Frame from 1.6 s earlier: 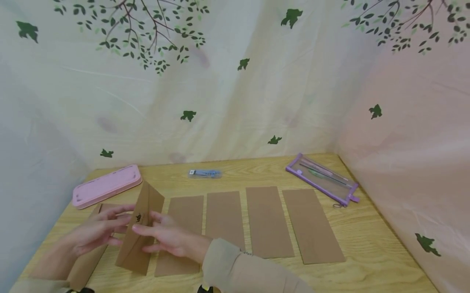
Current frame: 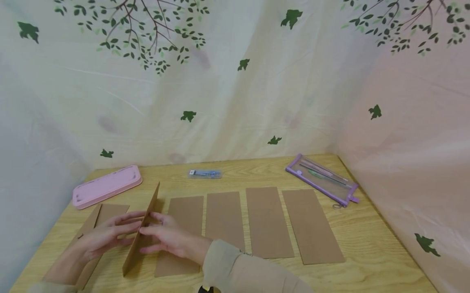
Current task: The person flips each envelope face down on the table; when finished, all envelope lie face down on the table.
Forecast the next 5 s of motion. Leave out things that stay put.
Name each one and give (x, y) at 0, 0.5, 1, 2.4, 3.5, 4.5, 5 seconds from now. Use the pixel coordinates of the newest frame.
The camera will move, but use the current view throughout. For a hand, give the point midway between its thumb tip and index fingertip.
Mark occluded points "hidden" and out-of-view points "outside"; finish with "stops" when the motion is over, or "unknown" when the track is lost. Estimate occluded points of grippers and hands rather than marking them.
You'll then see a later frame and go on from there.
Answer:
left hand: (144, 218) (140, 218) (132, 218) (123, 223) (88, 218) (86, 230) (86, 232)
right hand: (145, 221) (149, 220) (153, 222) (149, 228) (117, 234) (104, 236) (107, 235)

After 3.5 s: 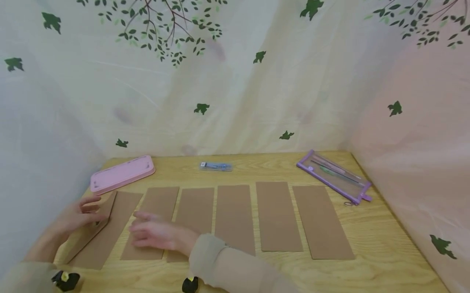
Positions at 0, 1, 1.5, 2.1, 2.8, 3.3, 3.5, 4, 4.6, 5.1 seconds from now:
brown paper envelope: (105, 228) (105, 228) (105, 226) (105, 227) (104, 226) (103, 223) (103, 222) (109, 222) (117, 222) (124, 223)
left hand: (105, 205) (103, 215) (103, 217) (102, 217) (95, 213) unknown
right hand: (132, 220) (120, 222) (122, 221) (125, 221) (125, 223) (123, 220) (124, 219) (123, 217) (125, 214) (123, 213)

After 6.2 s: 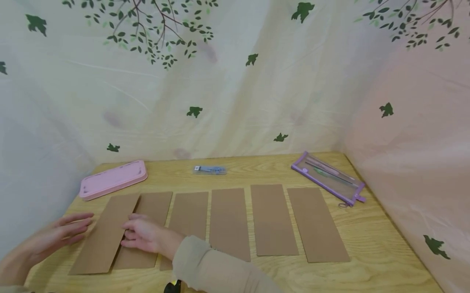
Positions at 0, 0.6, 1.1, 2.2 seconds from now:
left hand: (90, 220) (83, 222) (83, 222) (93, 206)

